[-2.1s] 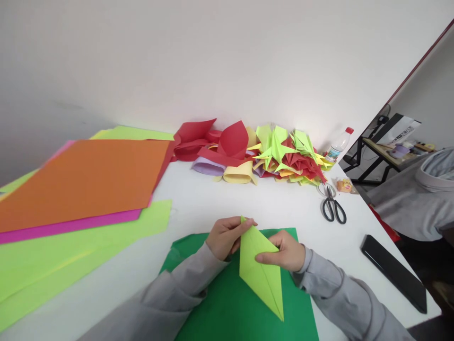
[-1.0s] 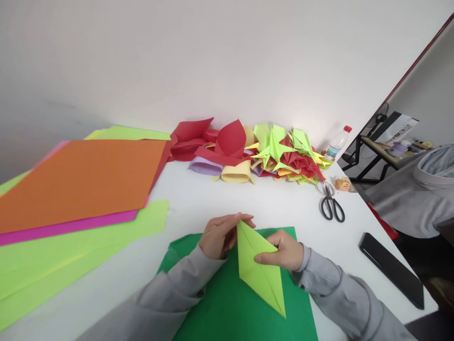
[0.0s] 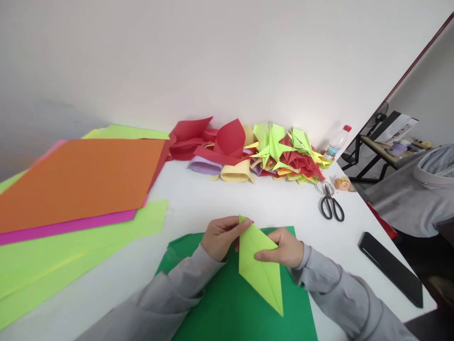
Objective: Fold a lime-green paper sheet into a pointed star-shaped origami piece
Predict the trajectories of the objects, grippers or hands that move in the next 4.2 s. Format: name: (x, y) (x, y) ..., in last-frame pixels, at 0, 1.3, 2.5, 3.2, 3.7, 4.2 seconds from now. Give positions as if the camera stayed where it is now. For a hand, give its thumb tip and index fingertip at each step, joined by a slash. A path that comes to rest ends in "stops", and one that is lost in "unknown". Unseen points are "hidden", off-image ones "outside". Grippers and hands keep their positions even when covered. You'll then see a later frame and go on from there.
lime-green folded origami paper: (260, 263) (255, 268) (258, 235) (258, 252) (260, 247) (262, 238)
left hand: (252, 221)/(252, 228) (259, 230)/(255, 237) (256, 223)/(246, 240) (259, 231)/(254, 222) (264, 240)/(261, 230) (261, 238)/(256, 231)
right hand: (254, 260)/(253, 261) (258, 236)/(272, 254) (268, 223)/(265, 224) (262, 238)/(261, 237) (257, 244)/(260, 244) (261, 234)/(259, 233)

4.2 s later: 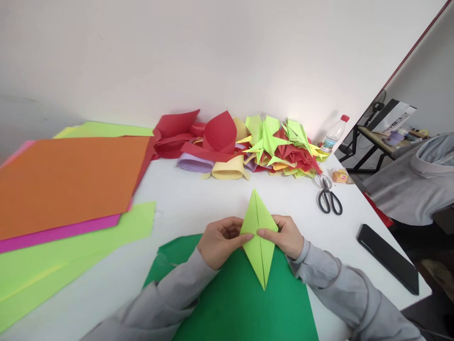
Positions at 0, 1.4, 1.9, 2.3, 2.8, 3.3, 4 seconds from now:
lime-green folded origami paper: (258, 238) (256, 244) (250, 243) (249, 245) (250, 246) (255, 240) (260, 241)
left hand: (257, 237)/(252, 230) (256, 240)/(258, 237) (257, 238)/(259, 236) (258, 240)/(258, 244) (258, 242)/(258, 247) (257, 233)/(259, 244) (255, 235)/(255, 247)
right hand: (257, 234)/(255, 232) (257, 239)/(256, 246) (260, 231)/(264, 250) (259, 232)/(268, 253) (260, 232)/(269, 255) (262, 228)/(263, 243) (258, 235)/(254, 235)

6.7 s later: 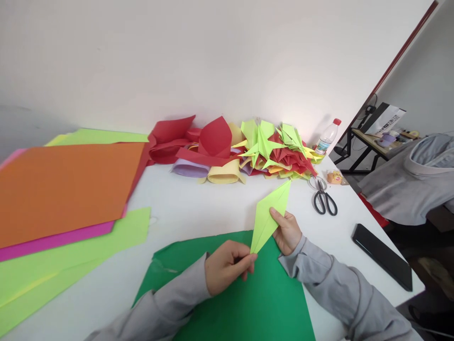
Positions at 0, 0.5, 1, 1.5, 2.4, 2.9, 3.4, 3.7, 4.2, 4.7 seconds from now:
lime-green folded origami paper: (268, 217) (258, 244) (254, 238) (256, 260) (257, 274) (255, 264) (254, 251) (257, 262) stops
left hand: (261, 258)/(248, 278) (252, 236)/(243, 254) (246, 228)/(241, 244) (250, 235)/(251, 236) (243, 227)/(251, 234) (231, 219)/(243, 223) (225, 222)/(228, 210) (247, 246)/(254, 246) (247, 247)/(250, 251) (247, 247)/(250, 250)
right hand: (271, 209)/(266, 209) (255, 238)/(252, 236) (258, 228)/(254, 228) (251, 240)/(252, 246) (246, 252)/(264, 256) (248, 243)/(263, 254) (255, 230)/(253, 219) (255, 240)/(249, 225) (272, 245)/(259, 252) (264, 261)/(259, 254)

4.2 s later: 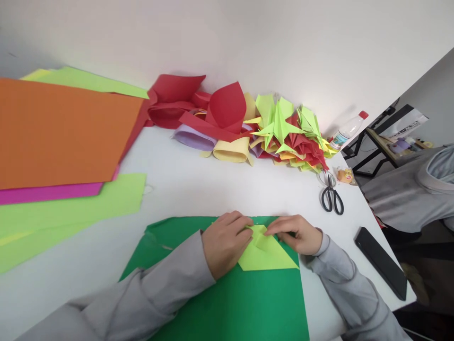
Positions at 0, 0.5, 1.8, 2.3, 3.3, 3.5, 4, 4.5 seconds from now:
left hand: (249, 235)/(251, 239) (250, 234)/(252, 238) (250, 250)/(253, 253) (249, 252)/(253, 255) (248, 256)/(262, 243) stops
right hand: (277, 237)/(263, 242) (268, 253)/(262, 244) (266, 227)/(272, 221) (267, 227)/(272, 218) (269, 225)/(271, 221) (270, 224)/(274, 220) (270, 228)/(276, 216) (267, 229)/(274, 216)

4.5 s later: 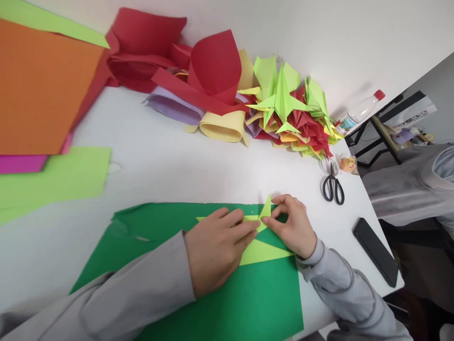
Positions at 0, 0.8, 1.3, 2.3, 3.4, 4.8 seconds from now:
left hand: (245, 245)/(257, 234) (245, 246)/(257, 233) (244, 248)/(256, 234) (246, 247)/(257, 234) (246, 248)/(248, 245) (249, 249)/(253, 248)
right hand: (263, 218)/(271, 204) (263, 219)/(271, 207) (262, 217)/(276, 214) (264, 227)/(270, 217) (264, 215)/(270, 217) (268, 223)/(275, 218)

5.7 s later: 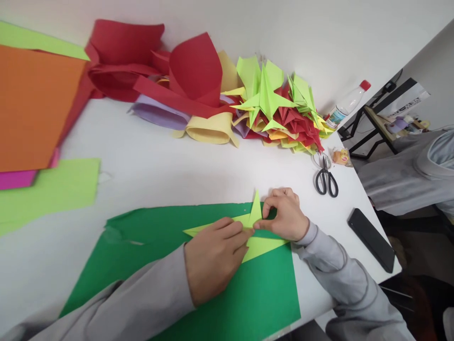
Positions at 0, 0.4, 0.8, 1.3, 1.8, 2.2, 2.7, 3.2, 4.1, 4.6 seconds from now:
lime-green folded origami paper: (250, 241) (250, 239) (249, 234) (244, 221) (244, 221) (240, 223) stops
left hand: (247, 248)/(245, 251) (248, 245)/(245, 249) (243, 241)/(245, 240) (232, 230)/(244, 222) (234, 229)/(242, 228) (233, 229)/(242, 227) (234, 229)/(244, 223) (234, 229)/(243, 226) (229, 243)/(246, 236) (229, 245)/(247, 237)
right hand: (252, 228)/(264, 220) (258, 222)/(268, 215) (260, 207)/(271, 208) (258, 219)/(268, 207) (260, 214)/(271, 191) (256, 228)/(249, 211) (250, 247)/(248, 250) (251, 251)/(248, 254) (251, 255)/(250, 256) (251, 257)/(250, 257)

